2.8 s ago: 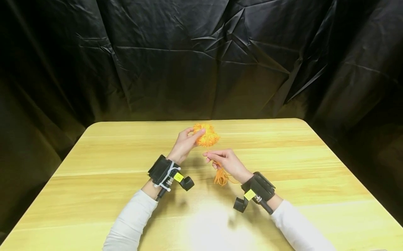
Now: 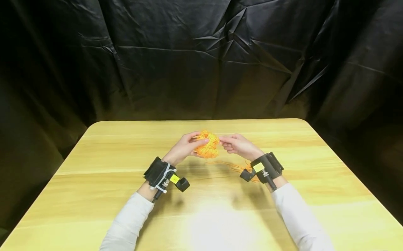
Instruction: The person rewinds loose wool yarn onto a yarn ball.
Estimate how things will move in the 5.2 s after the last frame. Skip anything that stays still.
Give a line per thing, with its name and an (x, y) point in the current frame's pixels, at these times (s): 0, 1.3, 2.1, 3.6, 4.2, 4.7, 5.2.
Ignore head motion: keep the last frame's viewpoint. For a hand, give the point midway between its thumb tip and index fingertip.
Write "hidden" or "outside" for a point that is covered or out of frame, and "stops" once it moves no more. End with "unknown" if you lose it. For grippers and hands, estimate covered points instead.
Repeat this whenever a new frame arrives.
orange yarn ball: (206, 144) (209, 148) (208, 142) (203, 135) (210, 147) (212, 152) (209, 152)
left hand: (205, 139) (204, 141) (204, 137) (196, 129) (207, 142) (208, 149) (206, 147)
right hand: (214, 141) (209, 135) (210, 154) (205, 154) (210, 153) (212, 147) (212, 138)

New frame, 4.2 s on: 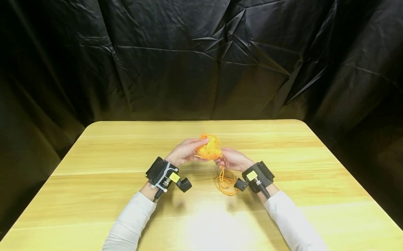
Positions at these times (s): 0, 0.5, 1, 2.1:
orange yarn ball: (209, 147) (211, 153) (208, 153) (188, 141)
left hand: (205, 143) (207, 150) (205, 148) (185, 136)
right hand: (209, 154) (211, 147) (211, 138) (266, 136)

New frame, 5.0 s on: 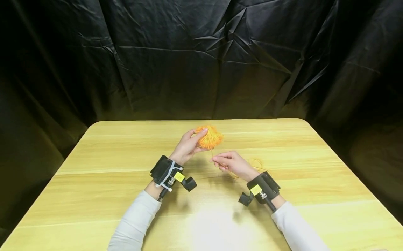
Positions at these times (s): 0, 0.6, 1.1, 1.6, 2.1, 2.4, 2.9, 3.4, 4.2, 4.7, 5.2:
orange yarn ball: (208, 137) (213, 151) (212, 149) (205, 140) (206, 136) (211, 144) (213, 151) (210, 150) (204, 135) (210, 141) (213, 149)
left hand: (202, 131) (209, 146) (207, 144) (200, 131) (198, 130) (205, 138) (208, 145) (207, 146) (197, 128) (206, 136) (209, 143)
right hand: (208, 161) (214, 145) (212, 133) (209, 140) (205, 156) (211, 155) (213, 143) (214, 136) (209, 155) (209, 157) (214, 142)

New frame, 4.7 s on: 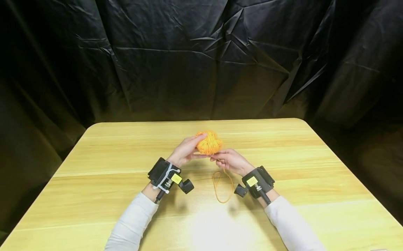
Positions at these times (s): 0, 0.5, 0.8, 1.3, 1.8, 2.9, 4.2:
orange yarn ball: (208, 142) (211, 149) (211, 152) (207, 146) (202, 138) (211, 151) (203, 138)
left hand: (204, 137) (207, 144) (207, 147) (202, 140) (196, 132) (207, 146) (196, 132)
right hand: (207, 157) (212, 143) (211, 136) (208, 131) (203, 149) (211, 139) (201, 160)

